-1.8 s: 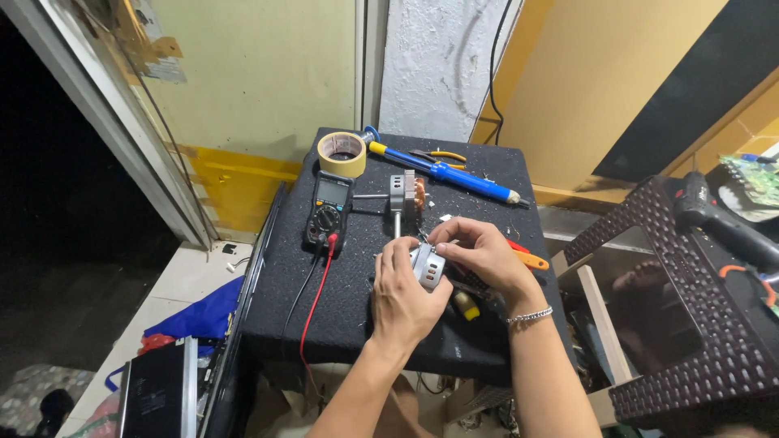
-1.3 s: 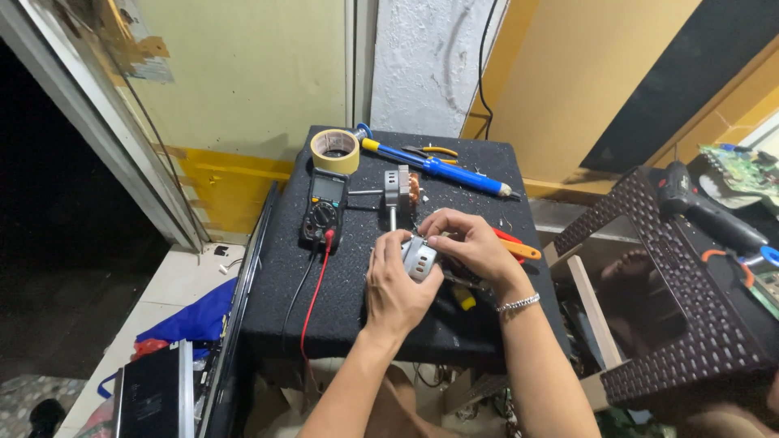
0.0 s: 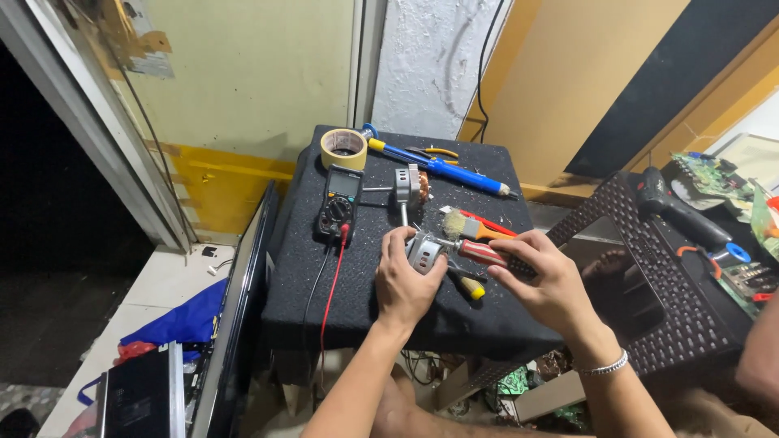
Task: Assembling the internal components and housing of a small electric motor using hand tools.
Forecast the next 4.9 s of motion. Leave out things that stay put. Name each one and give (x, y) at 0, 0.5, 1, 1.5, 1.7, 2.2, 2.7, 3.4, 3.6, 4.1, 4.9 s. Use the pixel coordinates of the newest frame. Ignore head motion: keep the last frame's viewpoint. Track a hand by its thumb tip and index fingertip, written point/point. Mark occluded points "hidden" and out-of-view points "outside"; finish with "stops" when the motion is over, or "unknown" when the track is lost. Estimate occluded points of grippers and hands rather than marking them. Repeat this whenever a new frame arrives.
right hand: (490, 271)/(488, 244) (496, 260)/(490, 247) (491, 264)/(487, 244) (493, 274)/(505, 255) (502, 263)/(505, 255) (490, 274)/(498, 254) (489, 278)/(493, 255) (490, 274)/(490, 252) (508, 254)/(499, 265) (524, 258)/(527, 246) (523, 258)/(523, 248)

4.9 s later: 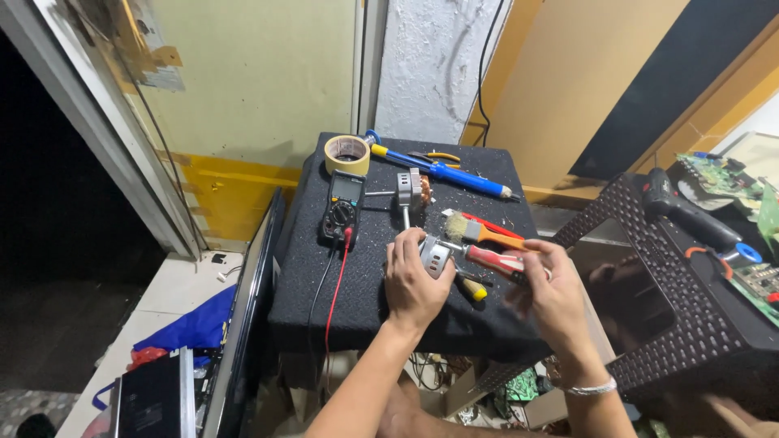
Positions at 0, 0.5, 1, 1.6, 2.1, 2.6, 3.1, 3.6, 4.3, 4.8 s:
red and white handled screwdriver: (500, 263) (493, 255) (493, 253) (492, 254) (489, 251) (488, 238) (502, 247) (507, 260) stops
right hand: (526, 258)/(526, 248) (515, 250)/(513, 245) (521, 246)/(517, 244) (518, 243)/(513, 235) (516, 236)/(512, 249) (506, 235)/(505, 232) (517, 247)/(521, 227) (522, 261)/(524, 244) (538, 256)/(529, 255) (532, 262)/(527, 255)

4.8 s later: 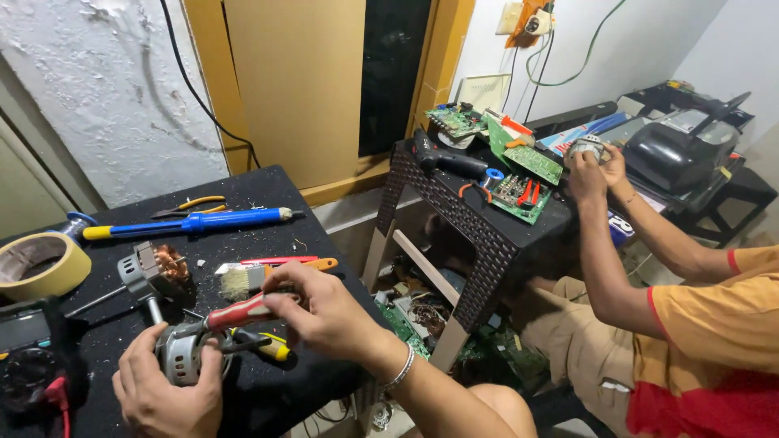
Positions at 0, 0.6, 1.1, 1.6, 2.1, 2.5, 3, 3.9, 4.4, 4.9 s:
silver assembled electric motor: (189, 353) (185, 354) (182, 355) (180, 363) (174, 346) (182, 352) (198, 354) (138, 352) (120, 366) (180, 417)
red and white handled screwdriver: (245, 311) (241, 312) (239, 318) (243, 319) (228, 319) (227, 323) (245, 327) (287, 303) stops
left hand: (209, 346)/(160, 330) (206, 347)/(157, 327) (205, 348)/(156, 331) (205, 356)/(160, 337) (201, 346)/(154, 328) (209, 349)/(165, 332) (220, 351)/(166, 332) (185, 343)/(76, 344) (168, 377)/(52, 367) outside/(135, 426)
right hand: (275, 300)/(271, 293) (264, 300)/(261, 282) (257, 305)/(263, 302) (256, 332)/(253, 300) (232, 331)/(233, 313) (241, 339)/(243, 318) (239, 339)/(265, 331) (198, 350)/(210, 351) (267, 214)/(258, 185) (252, 224)/(254, 219)

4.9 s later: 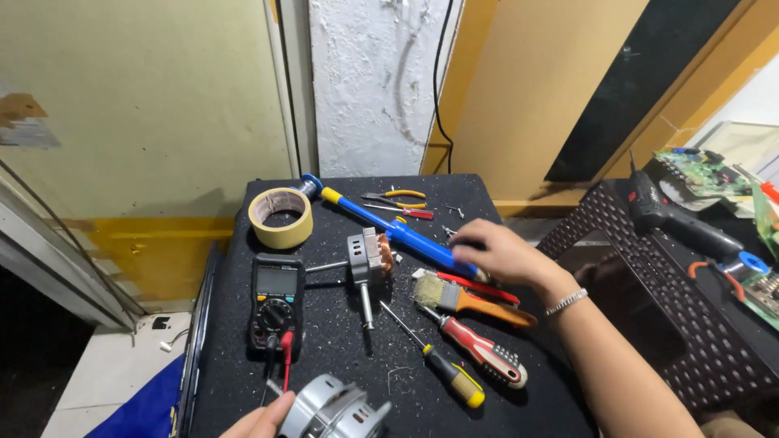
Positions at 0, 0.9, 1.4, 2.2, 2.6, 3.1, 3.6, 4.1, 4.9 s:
silver assembled electric motor: (333, 414) (365, 390) (383, 376) stops
left hand: (285, 430)/(296, 400) (400, 426)/(321, 371) outside/(356, 436) (377, 422)/(369, 409) outside outside (342, 416)/(346, 410) (344, 408)/(357, 414) (330, 405)/(330, 394)
right hand: (457, 255)/(455, 247) (461, 274)/(461, 276) outside/(373, 432) (512, 397)/(505, 352) (417, 432)/outside outside (407, 435)/(402, 423) (409, 417)/(387, 414) outside/(397, 430)

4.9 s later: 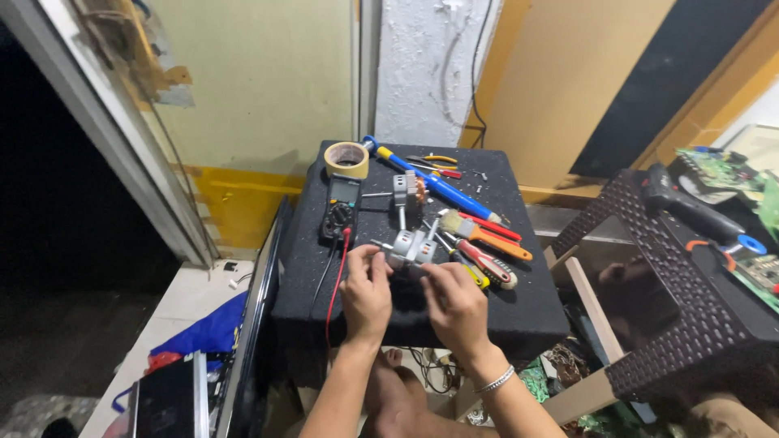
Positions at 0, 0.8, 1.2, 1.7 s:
left hand: (377, 255)/(378, 251) (397, 247)/(391, 249) (392, 254)/(394, 241) (388, 260)/(387, 247)

